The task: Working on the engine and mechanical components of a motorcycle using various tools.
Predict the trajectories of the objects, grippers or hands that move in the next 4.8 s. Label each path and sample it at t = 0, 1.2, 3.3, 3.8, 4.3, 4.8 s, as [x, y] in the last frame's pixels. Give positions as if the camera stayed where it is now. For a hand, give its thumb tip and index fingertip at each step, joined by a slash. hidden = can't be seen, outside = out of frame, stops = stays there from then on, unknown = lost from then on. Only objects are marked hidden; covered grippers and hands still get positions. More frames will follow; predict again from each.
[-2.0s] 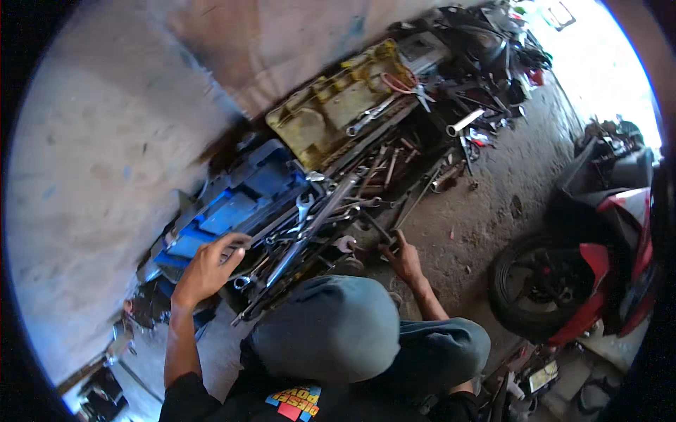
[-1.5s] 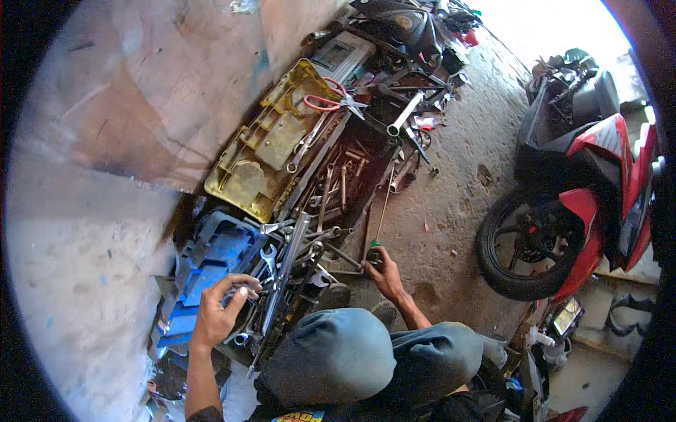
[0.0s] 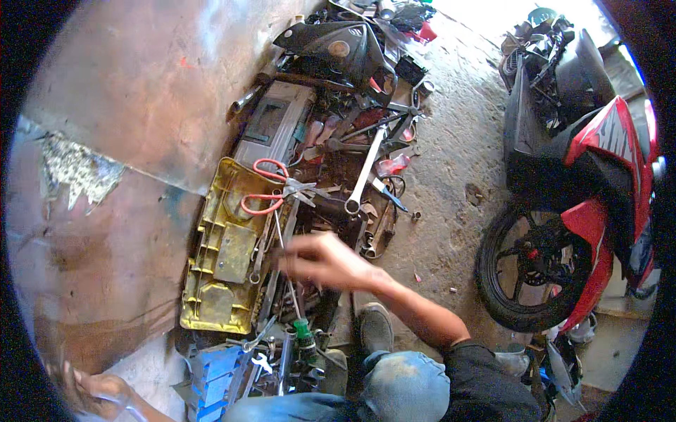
grey toolbox lid: [275, 123] [281, 127] [266, 109] [277, 125] stops
left hand: [81, 381]/[72, 367] [96, 344]/[87, 335] unknown
right hand: [287, 266]/[282, 260] [295, 147]/[305, 148] [241, 177]/[257, 145] [317, 111]/[323, 102] [330, 110]/[346, 100] [334, 113]/[350, 105]

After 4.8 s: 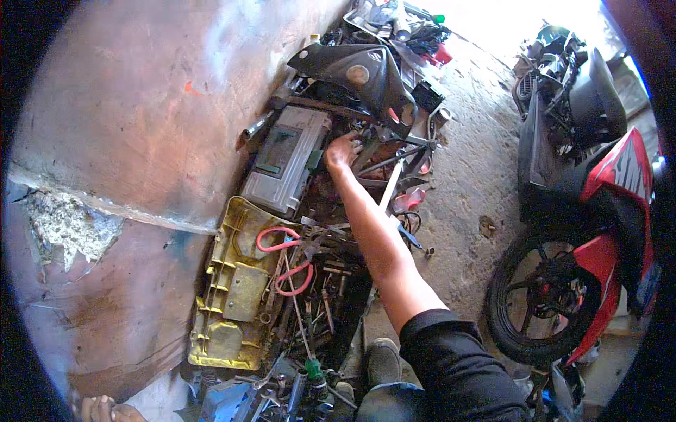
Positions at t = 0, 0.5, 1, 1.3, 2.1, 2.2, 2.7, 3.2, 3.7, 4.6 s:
long metal pliers: hidden hidden hidden [428, 162] [430, 185] [440, 198] [450, 267] [349, 321] [312, 316] [312, 316]
left hand: [92, 379]/[82, 355] [96, 366]/[86, 342] [103, 361]/[93, 338] [105, 362]/[94, 341] [104, 406]/[97, 387] [104, 405]/[96, 382] [108, 402]/[104, 387] [119, 396]/[115, 383] [125, 405]/[118, 390] [132, 412]/[120, 398]
right hand: [340, 140]/[357, 132] [436, 141]/[435, 140] [421, 160]/[433, 162] [426, 162]/[431, 165] [438, 192]/[441, 198] [451, 199]/[452, 205] [444, 261]/[439, 269] [371, 344]/[364, 339] [364, 277]/[365, 274] [351, 146]/[353, 144]

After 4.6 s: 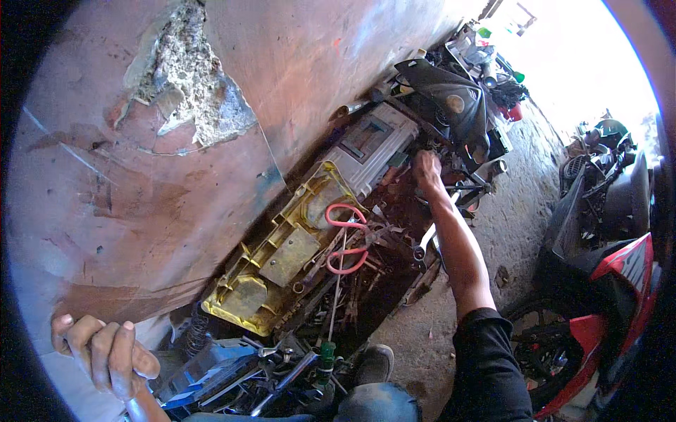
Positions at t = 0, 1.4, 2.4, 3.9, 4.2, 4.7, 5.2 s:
left hand: [128, 350]/[117, 328] [131, 348]/[125, 329] [137, 343]/[129, 304] [123, 321]/[119, 297] [110, 324]/[107, 304] [114, 325]/[110, 303] [123, 332]/[119, 311]
right hand: [416, 161]/[418, 160] [426, 157]/[430, 155] [417, 154]/[417, 155] [397, 158]/[401, 157] [398, 157]/[400, 157] [403, 152]/[406, 150] [416, 152]/[419, 154]

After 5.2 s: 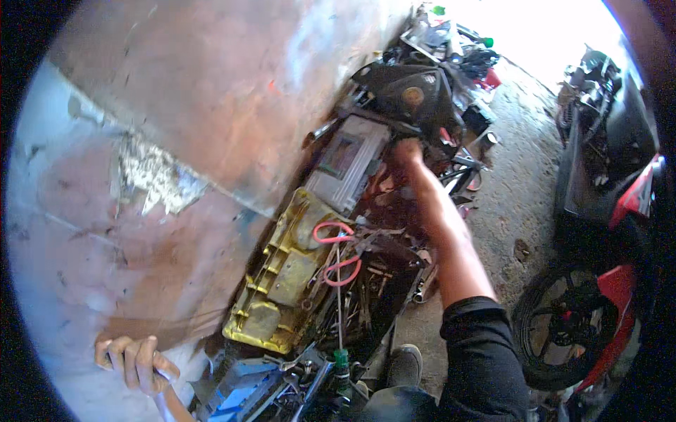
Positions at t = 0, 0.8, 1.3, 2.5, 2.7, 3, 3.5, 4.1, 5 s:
red-handled pliers: hidden hidden hidden [433, 145] [455, 168] [483, 323] [427, 371] [439, 361] [409, 356]
left hand: [155, 341]/[152, 327] [152, 345]/[149, 327] [155, 334]/[152, 316] [146, 329]/[146, 318] [144, 330]/[144, 322] [156, 339]/[161, 333] [268, 402]/[274, 401] [334, 403]/[300, 385] [328, 407]/[304, 396]
right hand: [423, 148]/[427, 149] [434, 145]/[437, 144] [441, 147]/[444, 148] [442, 142]/[447, 124] [493, 160]/[497, 141] [525, 281]/[509, 281] [428, 339]/[420, 335] [437, 328]/[433, 332] [394, 318]/[393, 325]

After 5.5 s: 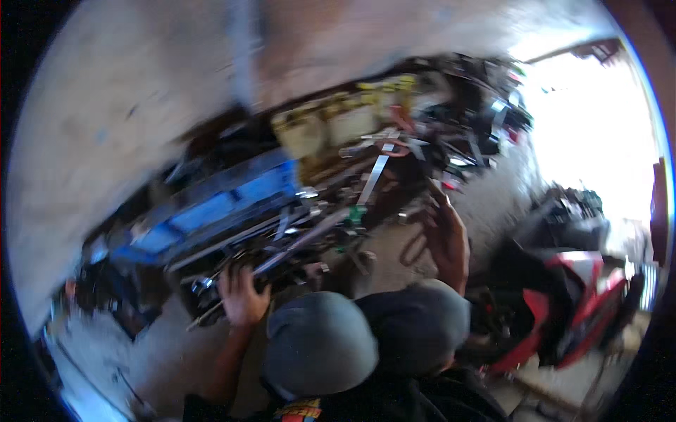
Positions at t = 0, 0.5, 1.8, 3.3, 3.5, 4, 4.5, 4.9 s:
green-handled long screwdriver: [362, 200] [362, 200] [362, 200] [414, 182] [428, 123] [332, 145] stops
red-handled pliers: [421, 232] [430, 220] [421, 209] hidden hidden hidden hidden hidden
bunch of tools with long chrome wrench: [306, 238] [306, 238] [306, 238] [348, 199] [388, 160] [385, 170] [393, 180] [393, 182]
left hand: [265, 288]/[247, 267] [251, 266]/[237, 244] [262, 273]/[235, 238] [340, 227]/[318, 232] [376, 182]/[363, 187] [381, 190]/[369, 187] [380, 207]/[378, 183] [269, 287]/[245, 252]
right hand: [445, 202]/[432, 188] [442, 207]/[437, 229] [425, 199]/[418, 204] [411, 197]/[410, 188] [415, 203]/[417, 188] [358, 260]/[361, 244] [361, 254]/[364, 235] [369, 254]/[364, 239]

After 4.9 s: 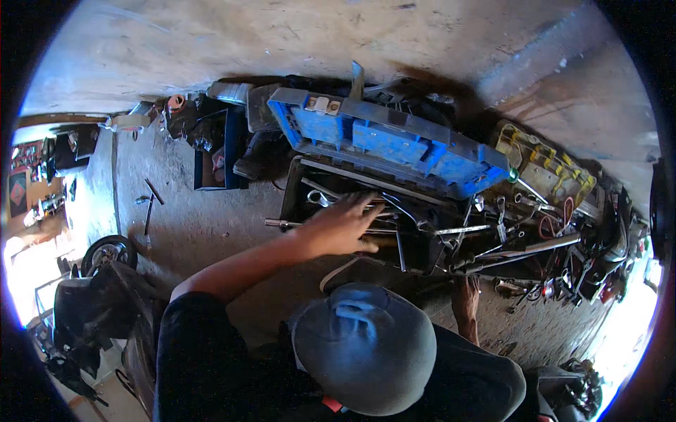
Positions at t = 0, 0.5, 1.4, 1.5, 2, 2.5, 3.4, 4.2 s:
bunch of wrenches with yellow-handled tool: [336, 211] [343, 219] [346, 215] [343, 212] [343, 225] [360, 216] [340, 221] [270, 214]
left hand: [374, 249]/[381, 204] [368, 251]/[365, 207] [385, 246]/[372, 202] [382, 243]/[370, 200] [379, 248]/[375, 200] [384, 246]/[372, 226] [378, 243]/[354, 216] [255, 249]/[254, 229]
right hand: [452, 288]/[458, 274] [494, 312]/[497, 308] [517, 261]/[522, 255] [513, 255]/[519, 250] [514, 255]/[521, 249] [512, 251]/[524, 248] [512, 255]/[522, 248] [511, 256]/[519, 251]

